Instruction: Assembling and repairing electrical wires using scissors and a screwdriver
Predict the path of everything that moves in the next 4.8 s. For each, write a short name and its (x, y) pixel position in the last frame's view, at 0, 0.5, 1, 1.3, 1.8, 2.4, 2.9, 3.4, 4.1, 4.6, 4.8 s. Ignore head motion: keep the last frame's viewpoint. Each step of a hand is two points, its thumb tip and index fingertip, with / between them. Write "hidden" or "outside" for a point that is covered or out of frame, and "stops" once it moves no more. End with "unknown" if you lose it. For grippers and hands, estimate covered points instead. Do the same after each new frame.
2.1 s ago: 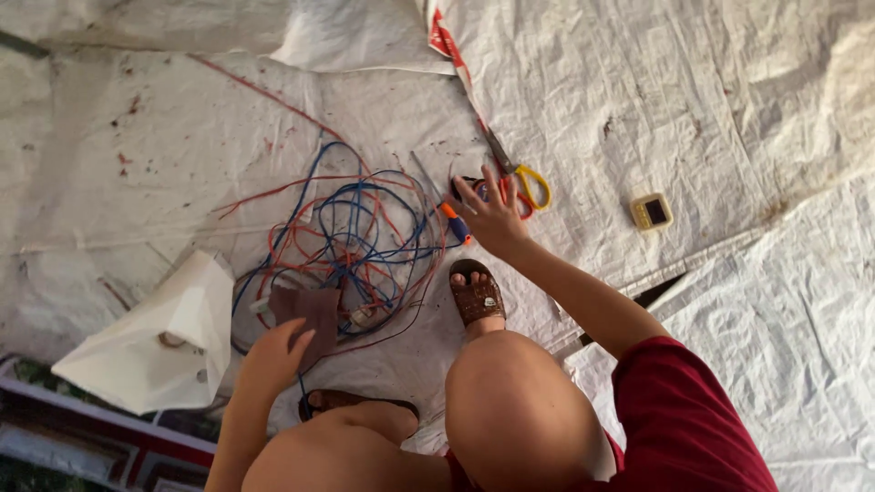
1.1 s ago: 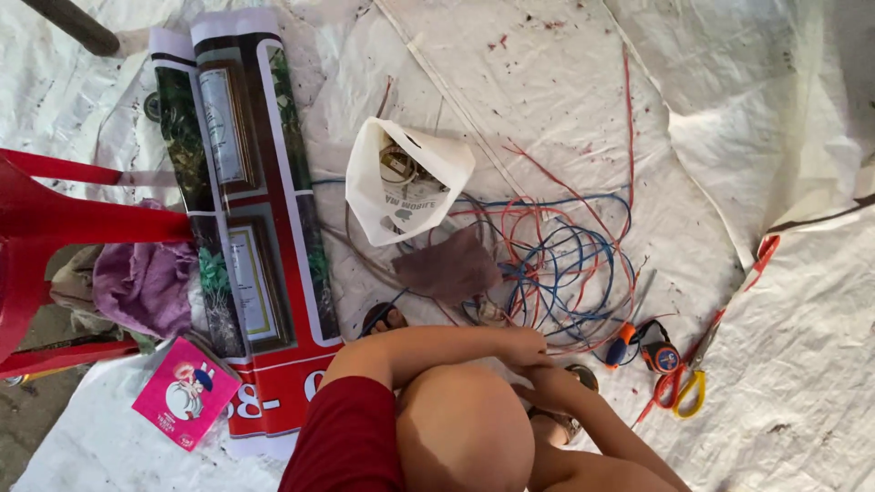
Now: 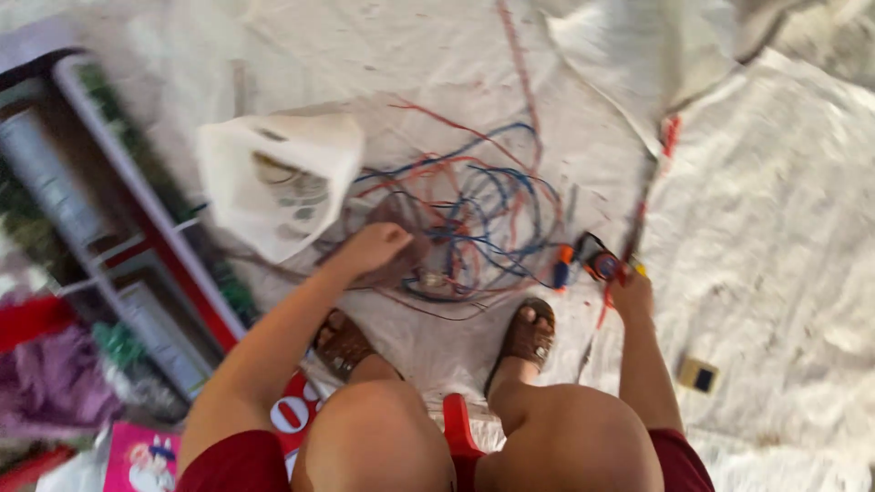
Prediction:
scissors with red and yellow handles: (630, 260) (622, 270) (625, 276) (624, 279) (629, 276) (638, 273) (634, 281) (855, 483) outside outside outside
short red wire piece: (468, 131) (468, 131) (468, 131) (468, 131) (459, 143) (492, 138) (579, 184) outside outside outside outside
left hand: (411, 239)/(405, 244) (453, 199)/(438, 212) (387, 141)/(384, 122) (379, 150)/(371, 122) (376, 146)/(372, 132) (407, 129)/(403, 125) (484, 125)/(476, 129) unknown
right hand: (614, 278)/(619, 281) (612, 296)/(625, 288) (600, 307)/(626, 292) (602, 307)/(626, 291) (607, 306)/(629, 290) (608, 299)/(642, 278) (590, 291)/(644, 261) (713, 479)/(804, 407) outside outside outside

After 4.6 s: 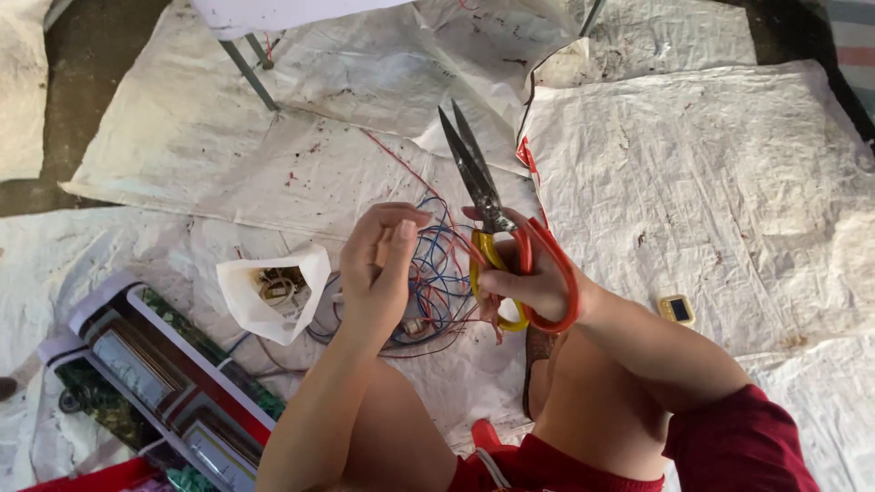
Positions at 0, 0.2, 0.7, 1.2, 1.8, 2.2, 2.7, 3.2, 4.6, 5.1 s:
scissors with red and yellow handles: (500, 227) (508, 224) (509, 232) (503, 241) (496, 244) (495, 246) (500, 245) (498, 248) (521, 230) (519, 234)
short red wire piece: (476, 256) (485, 254) (495, 269) (490, 277) (487, 282) (483, 282) (500, 283) (502, 290) (489, 261) (503, 276)
left hand: (409, 227)/(426, 228) (420, 224)/(430, 200) (423, 246)/(415, 206) (423, 251)/(425, 222) (455, 265)/(436, 229) (441, 255)/(432, 222) (453, 277)/(443, 220) (464, 282)/(446, 227) (410, 227)/(385, 184) (444, 261)/(451, 234)
right hand: (483, 279)/(474, 210) (496, 282)/(478, 212) (508, 293)/(477, 222) (505, 306)/(473, 236) (500, 309)/(470, 241) (504, 310)/(477, 243) (519, 310)/(489, 284) (525, 309)/(488, 279) (503, 287)/(489, 220) (515, 301)/(487, 234)

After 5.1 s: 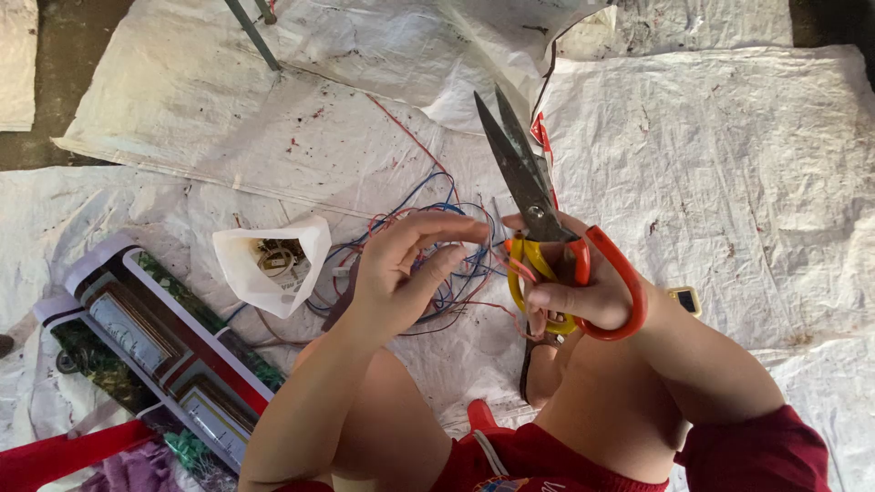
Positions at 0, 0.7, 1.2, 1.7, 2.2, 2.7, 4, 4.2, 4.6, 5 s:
scissors with red and yellow handles: (547, 228) (536, 239) (539, 239) (549, 239) (544, 236) (534, 233) (518, 238) (526, 229) (529, 219) (535, 206)
short red wire piece: (522, 271) (522, 284) (518, 283) (522, 284) (528, 284) (520, 274) (489, 264) (496, 258) (512, 254) (515, 254)
left hand: (463, 252)/(473, 223) (474, 270)/(479, 267) (473, 262)/(476, 270) (455, 246)/(476, 257) (471, 284)/(490, 248) (470, 253)/(480, 251) (450, 215)/(447, 258) (429, 200)/(449, 216) (468, 234)/(474, 214) (463, 240)/(457, 247)
right hand: (538, 301)/(511, 225) (544, 310)/(504, 237) (540, 305)/(505, 237) (545, 308)/(510, 235) (550, 308)/(508, 235) (540, 297)/(498, 231) (503, 290)/(501, 224) (511, 282)/(504, 219) (527, 274)/(504, 208) (531, 267)/(505, 203)

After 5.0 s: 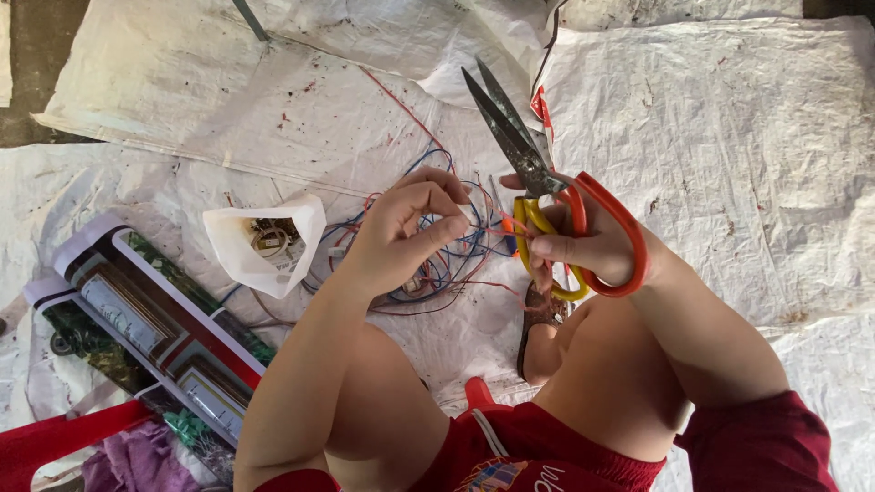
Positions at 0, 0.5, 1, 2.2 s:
scissors with red and yellow handles: (543, 184) (534, 192) (529, 195) (525, 194)
short red wire piece: (521, 235) (502, 227) (501, 233) (492, 230)
left hand: (466, 221)/(459, 229) (427, 182)/(441, 168) (473, 220)/(478, 220) (462, 218)/(457, 232)
right hand: (537, 249)/(510, 181) (523, 249)/(509, 181) (517, 247)/(502, 183) (512, 245)/(499, 186)

